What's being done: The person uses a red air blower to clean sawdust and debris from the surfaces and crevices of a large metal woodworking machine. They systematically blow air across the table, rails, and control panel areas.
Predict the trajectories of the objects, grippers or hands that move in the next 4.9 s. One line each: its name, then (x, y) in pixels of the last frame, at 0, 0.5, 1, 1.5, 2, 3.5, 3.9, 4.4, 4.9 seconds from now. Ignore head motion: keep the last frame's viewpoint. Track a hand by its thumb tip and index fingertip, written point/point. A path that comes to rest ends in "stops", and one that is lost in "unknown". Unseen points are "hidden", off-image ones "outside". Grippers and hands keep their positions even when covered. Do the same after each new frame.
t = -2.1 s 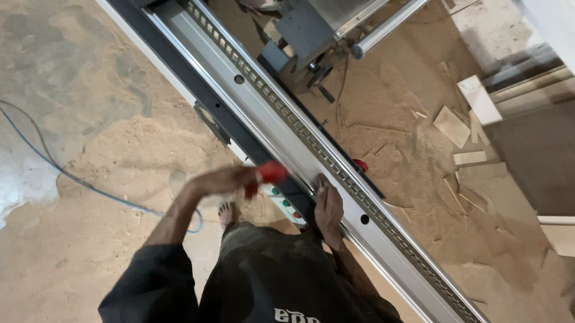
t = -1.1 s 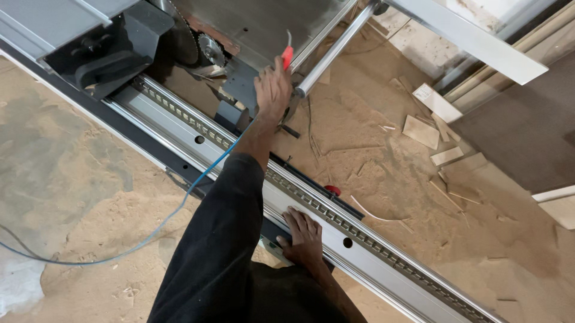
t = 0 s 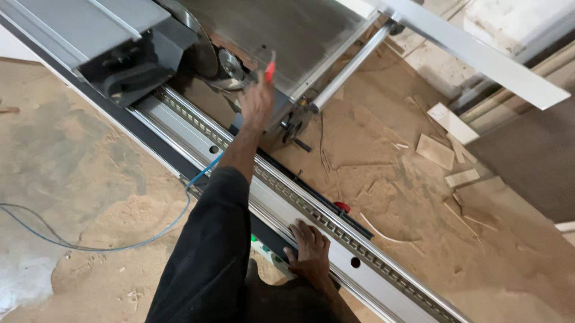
red air blow gun with blue hose: (270, 73) (163, 66) (120, 95) (110, 116) (203, 169) outside outside outside (168, 219)
left hand: (272, 82)/(261, 72) (173, 73)/(155, 71) (121, 97)/(114, 97) (110, 119)/(106, 121) (198, 167)/(199, 169) outside/(427, 318) outside outside/(367, 316) (170, 225)/(166, 224)
right hand: (287, 250)/(293, 226) (287, 252)/(293, 226) (286, 250)/(292, 227) (286, 251)/(292, 228) (285, 248)/(291, 226) (431, 322)/(448, 317) (425, 322)/(443, 316) (351, 321)/(346, 305) (268, 231)/(272, 212)

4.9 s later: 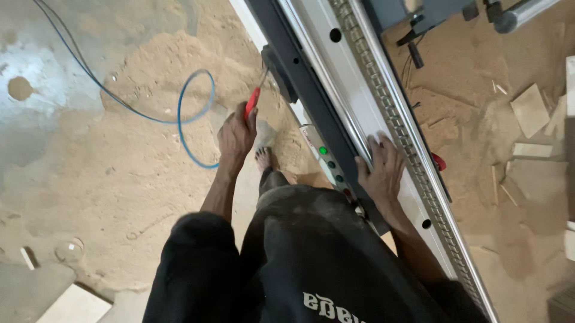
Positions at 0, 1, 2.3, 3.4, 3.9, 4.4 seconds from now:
red air blow gun with blue hose: (252, 101) (316, 170) outside outside outside outside
left hand: (255, 111)/(249, 106) (312, 175)/(310, 167) outside outside outside outside
right hand: (360, 158)/(372, 140) (378, 152)/(378, 144) (338, 113)/(344, 105) outside outside outside

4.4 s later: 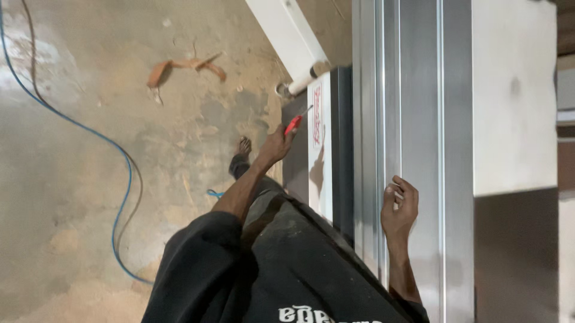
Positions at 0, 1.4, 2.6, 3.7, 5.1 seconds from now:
red air blow gun with blue hose: (293, 125) (281, 16) outside (405, 38) (500, 212)
left hand: (294, 131)/(287, 130) (278, 19)/(276, 8) outside (413, 27)/(397, 39) (514, 214)/(487, 209)
right hand: (390, 188)/(396, 179) (398, 38)/(404, 42) (392, 53)/(402, 52) (429, 62)/(437, 73) (446, 264)/(441, 272)

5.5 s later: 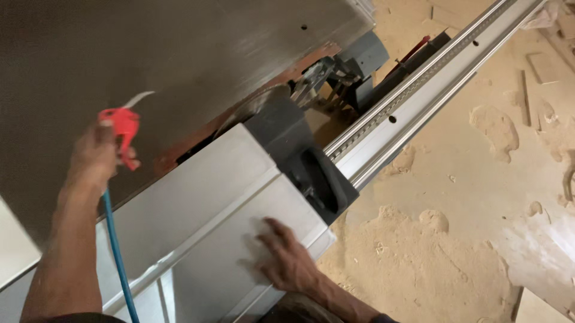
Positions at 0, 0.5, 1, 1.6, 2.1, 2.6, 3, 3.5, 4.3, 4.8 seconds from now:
red air blow gun with blue hose: (120, 127) (249, 51) (263, 178) (120, 149) (230, 68) (337, 121) (284, 172) (287, 188) (373, 133) (365, 133)
left hand: (107, 116)/(122, 126) (250, 48)/(245, 63) (260, 175)/(256, 181) (143, 152)/(134, 160) (231, 78)/(217, 66) (345, 137)/(335, 128) (180, 80)/(191, 76) (217, 126)/(215, 123) (213, 186)/(215, 182) (211, 199)/(211, 194)
right hand: (257, 264)/(261, 234) (283, 246)/(286, 223) (302, 211)/(310, 187) (299, 214)/(302, 192) (293, 218)/(297, 197) (335, 168)/(320, 150) (323, 177)/(279, 186) (315, 193)/(281, 195) (373, 137)/(363, 134) (355, 137)/(358, 139)

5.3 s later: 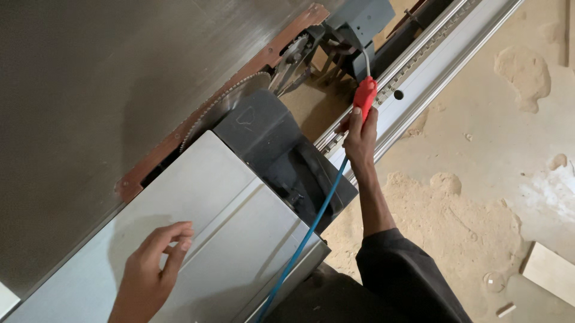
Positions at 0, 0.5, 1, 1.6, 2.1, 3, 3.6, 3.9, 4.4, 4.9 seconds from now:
red air blow gun with blue hose: (365, 96) (298, 103) (232, 189) (252, 83) (225, 252) (400, 207) (420, 106) (364, 134) (294, 233) (339, 252)
aluminium sliding saw table with black end handle: (193, 238) (193, 238) (193, 238) (193, 238) (193, 238) (193, 238) (193, 238) (193, 238) (193, 238) (195, 278)
left hand: (186, 238)/(188, 226) (174, 241)/(175, 225) (124, 232)/(129, 227) (137, 237)/(133, 232) (134, 236)/(130, 232) (322, 267)/(315, 232) (327, 255)/(324, 227) (326, 256)/(316, 224) (317, 260)/(289, 249) (357, 263)/(329, 268)
right hand: (357, 109)/(357, 107) (299, 119)/(295, 124) (246, 198)/(241, 201) (257, 90)/(259, 111) (238, 256)/(250, 255) (407, 217)/(397, 219) (415, 116)/(416, 116) (361, 152)/(347, 148) (328, 248)/(307, 234) (324, 216)/(321, 195)

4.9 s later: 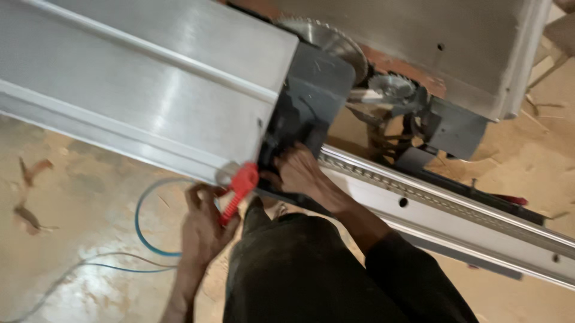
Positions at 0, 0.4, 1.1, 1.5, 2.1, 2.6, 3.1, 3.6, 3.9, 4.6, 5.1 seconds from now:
red air blow gun with blue hose: (241, 188) (299, 256) (285, 278) (241, 221) (314, 285) (200, 251) (128, 287) outside outside outside outside
aluminium sliding saw table with black end handle: (148, 90) (212, 100) (251, 87) (294, 108) (335, 121) (305, 74) (305, 74) (305, 74) (305, 74) hidden hidden
left hand: (238, 210)/(221, 184) (295, 286)/(283, 270) (294, 289)/(276, 288) (246, 238)/(227, 225) (317, 311)/(294, 272) (203, 258)/(206, 258) outside outside outside outside outside
right hand: (263, 174)/(280, 164) (271, 162)/(279, 159) (343, 186)/(345, 182) (417, 222)/(418, 210) (406, 247)/(419, 235) outside/(258, 303) (117, 296)/(120, 287) outside outside outside outside

